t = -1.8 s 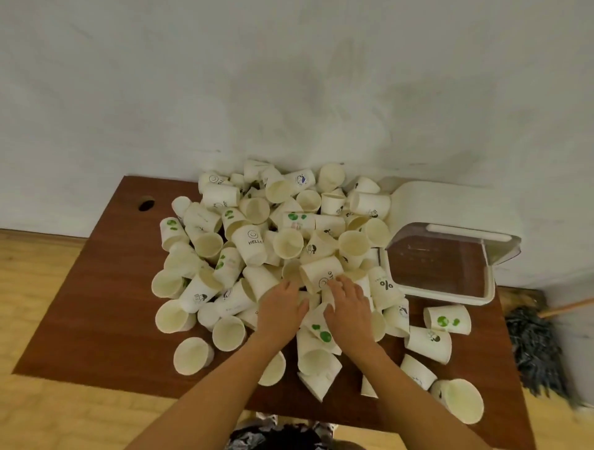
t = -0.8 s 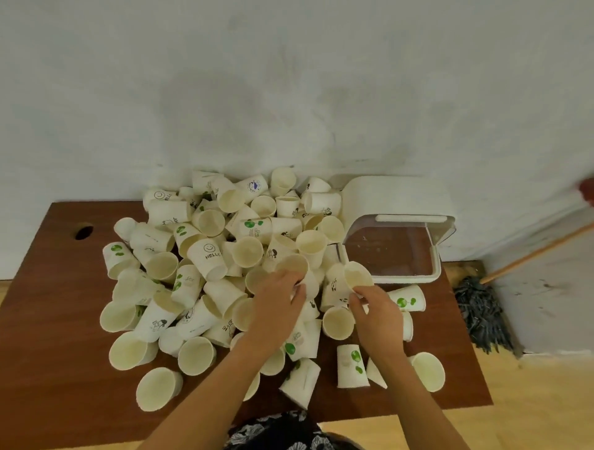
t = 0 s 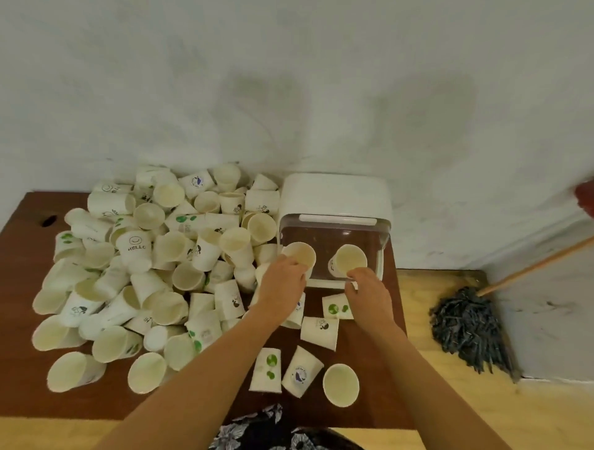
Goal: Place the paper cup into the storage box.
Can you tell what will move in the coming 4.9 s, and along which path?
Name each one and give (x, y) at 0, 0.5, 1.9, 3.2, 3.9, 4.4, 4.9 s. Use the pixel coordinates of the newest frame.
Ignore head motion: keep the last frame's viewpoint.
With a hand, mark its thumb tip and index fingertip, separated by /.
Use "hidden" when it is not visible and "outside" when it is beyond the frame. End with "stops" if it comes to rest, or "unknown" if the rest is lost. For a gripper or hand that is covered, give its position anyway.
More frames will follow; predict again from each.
paper cup with black print: (348, 262) (341, 255) (333, 250) (333, 250) (333, 250) hidden hidden
paper cup with percent sign: (269, 279) (269, 279) (279, 292) (314, 290) (303, 249) (304, 240) (303, 248)
white paper cup: (341, 384) (341, 384) (343, 378) (337, 316) (351, 246) (338, 246) (335, 247)
left hand: (302, 268)/(306, 265) (312, 264)/(310, 267) (268, 296)/(272, 284) (296, 290)/(309, 279) (300, 264)/(303, 258) (300, 258)/(302, 254) (308, 259)/(306, 260)
right hand: (349, 281)/(347, 272) (345, 275)/(340, 264) (349, 387)/(342, 363) (346, 319)/(346, 313) (348, 271)/(349, 258) (344, 266)/(339, 261) (338, 264)/(335, 264)

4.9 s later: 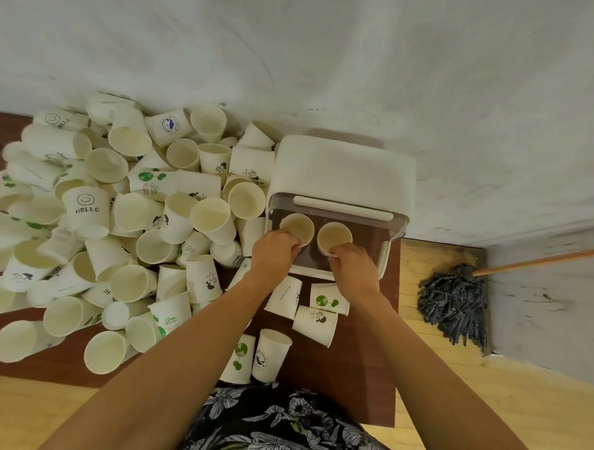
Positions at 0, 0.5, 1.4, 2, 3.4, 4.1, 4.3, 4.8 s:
paper cup with percent sign: (296, 230) (298, 246) (294, 250) hidden hidden hidden hidden hidden
white paper cup: (334, 238) (340, 259) (339, 264) (339, 264) hidden hidden hidden hidden
paper cup with blue logo: (285, 297) (285, 297) (286, 311) (295, 267) (291, 255) stops
panda paper cup: (316, 325) (316, 325) (319, 330) (352, 283) (339, 256) stops
white paper cup: (220, 335) (220, 335) (220, 335) hidden hidden (229, 315) (235, 299) (283, 236)
paper cup with green print: (329, 298) (329, 298) (329, 298) (329, 298) (328, 316) (313, 317) (302, 304) (358, 255)
left hand: (299, 245)/(298, 244) (296, 259)/(297, 252) (274, 300)/(280, 292) (275, 270)/(283, 263) (242, 323)/(239, 317) (237, 318)/(236, 314) (239, 308)/(242, 299) (286, 258)/(291, 251)
right hand: (335, 256)/(331, 253) (339, 277)/(340, 262) (331, 336)/(332, 336) (351, 302)/(351, 295) (335, 330)/(350, 330) (317, 329)/(319, 319) (303, 315)/(304, 306) (345, 279)/(344, 267)

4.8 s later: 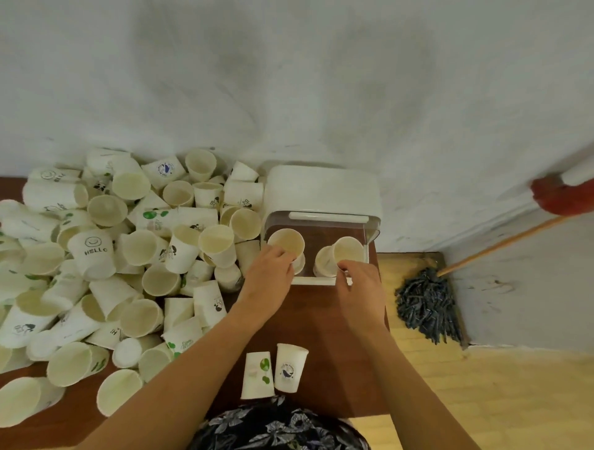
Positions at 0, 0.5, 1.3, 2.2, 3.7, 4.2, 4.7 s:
white paper cup: (286, 245) (289, 254) (290, 257) (290, 257) hidden hidden hidden
paper cup with green print: (348, 251) (331, 257) (328, 264) (328, 264) hidden hidden hidden
paper cup with green print: (258, 375) (258, 375) (262, 373) (284, 279) (290, 258) stops
paper cup with blue logo: (290, 367) (290, 367) (291, 369) (344, 279) (329, 261) stops
paper cup with green print: (185, 337) (185, 337) (185, 337) (185, 337) hidden (170, 293) (215, 289)
paper cup with small print: (251, 297) (251, 297) (251, 297) (251, 297) (251, 297) (248, 299) (272, 300)
left hand: (291, 263)/(294, 257) (294, 267)/(296, 260) (263, 396)/(266, 357) (269, 288)/(264, 287) (197, 335)/(187, 314) (173, 309)/(171, 313) (214, 297)/(217, 293)
right hand: (342, 272)/(339, 263) (336, 270)/(332, 262) (299, 365)/(302, 362) (342, 300)/(340, 289) (265, 322)/(257, 317) (250, 317)/(255, 294) (284, 307)/(284, 305)

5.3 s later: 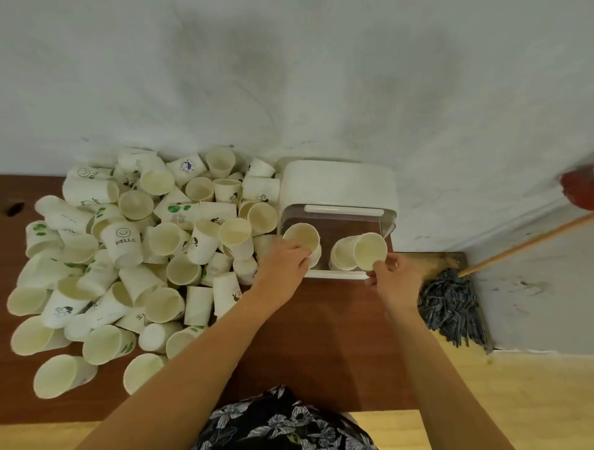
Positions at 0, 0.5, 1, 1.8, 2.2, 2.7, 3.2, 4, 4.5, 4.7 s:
paper cup with small print: (368, 251) (348, 251) (347, 252) (347, 252) hidden hidden hidden hidden hidden hidden
white paper cup: (237, 238) (237, 238) (238, 233) (216, 232) (277, 239) (304, 241) (307, 247) stops
paper cup with green print: (262, 218) (262, 218) (262, 218) (259, 223) (329, 241) (357, 246) (347, 251) stops
left hand: (307, 255)/(309, 253) (312, 252)/(311, 248) (239, 243)/(234, 233) (209, 247)/(210, 245) (274, 256)/(275, 252) (305, 254)/(306, 258) (311, 256)/(311, 259) (225, 280)/(228, 273) (168, 278)/(168, 260) (171, 264)/(169, 243)
right hand: (379, 264)/(382, 255) (367, 257)/(367, 252) (295, 258)/(292, 257) (262, 236)/(262, 231) (327, 261)/(329, 253) (356, 258)/(354, 253) (345, 262)/(342, 259) (269, 304)/(265, 299) (237, 308)/(229, 275) (235, 292)/(232, 272)

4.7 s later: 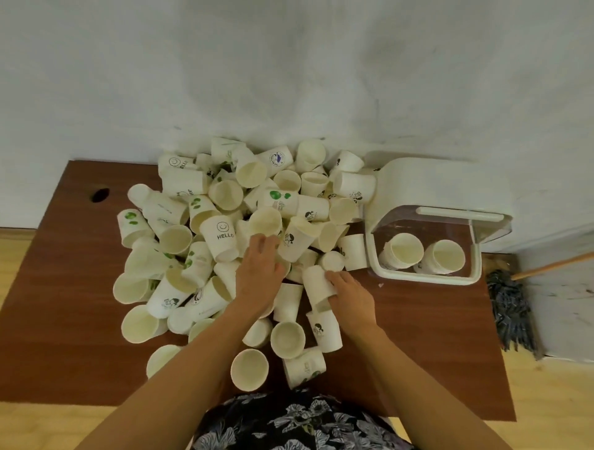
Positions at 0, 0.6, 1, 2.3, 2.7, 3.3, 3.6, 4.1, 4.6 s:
white paper cup: (265, 224) (269, 224) (340, 230) (406, 242) (406, 250) (406, 250) (406, 250) (406, 250) hidden
panda paper cup: (319, 286) (336, 275) (370, 278) (452, 254) (448, 256) stops
white paper cup: (288, 340) (288, 340) (288, 340) hidden hidden (294, 340) (301, 333) (380, 280) (414, 245)
panda paper cup: (325, 330) (325, 330) (325, 330) (325, 330) (325, 330) (326, 332) (330, 336) (418, 285) (486, 251)
left hand: (279, 262)/(275, 239) (273, 240)/(274, 235) (345, 250)/(345, 244) (417, 256)/(414, 248) (383, 278)/(381, 269) (282, 325)/(288, 316) (285, 317)/(291, 315) (364, 279)/(361, 277) (414, 255)/(410, 253)
right hand: (335, 292)/(328, 271) (351, 279)/(351, 268) (395, 283)/(387, 280) (460, 272)/(454, 266) (426, 299)/(418, 292) (339, 334)/(328, 309) (339, 328)/(336, 322) (429, 305)/(427, 296) (497, 277)/(492, 269)

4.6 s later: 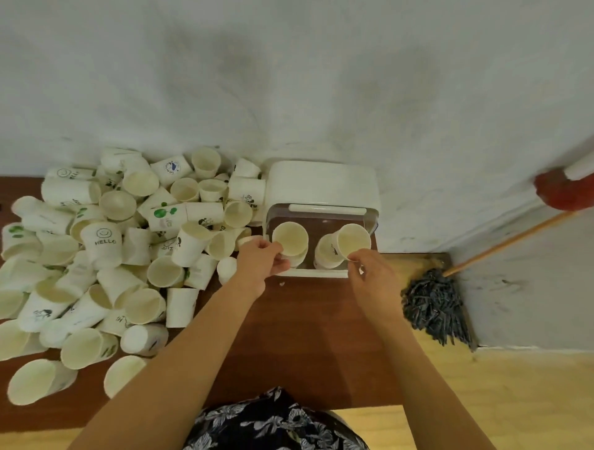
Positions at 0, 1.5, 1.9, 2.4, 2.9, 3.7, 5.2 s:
panda paper cup: (351, 241) (328, 248) (328, 248) (328, 248) (328, 248) (328, 248) hidden
panda paper cup: (190, 244) hidden (188, 235) (185, 250) (201, 273) (291, 235) (283, 245)
white paper cup: (227, 270) (227, 270) (229, 272) (237, 285) (243, 302) (345, 238) (319, 247)
left hand: (281, 248)/(277, 247) (201, 247)/(201, 226) (183, 246)/(188, 242) (180, 263)/(184, 262) (198, 282)/(200, 281) (291, 252)/(292, 249) (170, 304)/(177, 300)
right hand: (352, 263)/(350, 256) (266, 275)/(261, 265) (233, 276)/(228, 253) (236, 301)/(242, 284) (241, 296)/(242, 292) (348, 258)/(346, 252) (190, 359)/(189, 339)

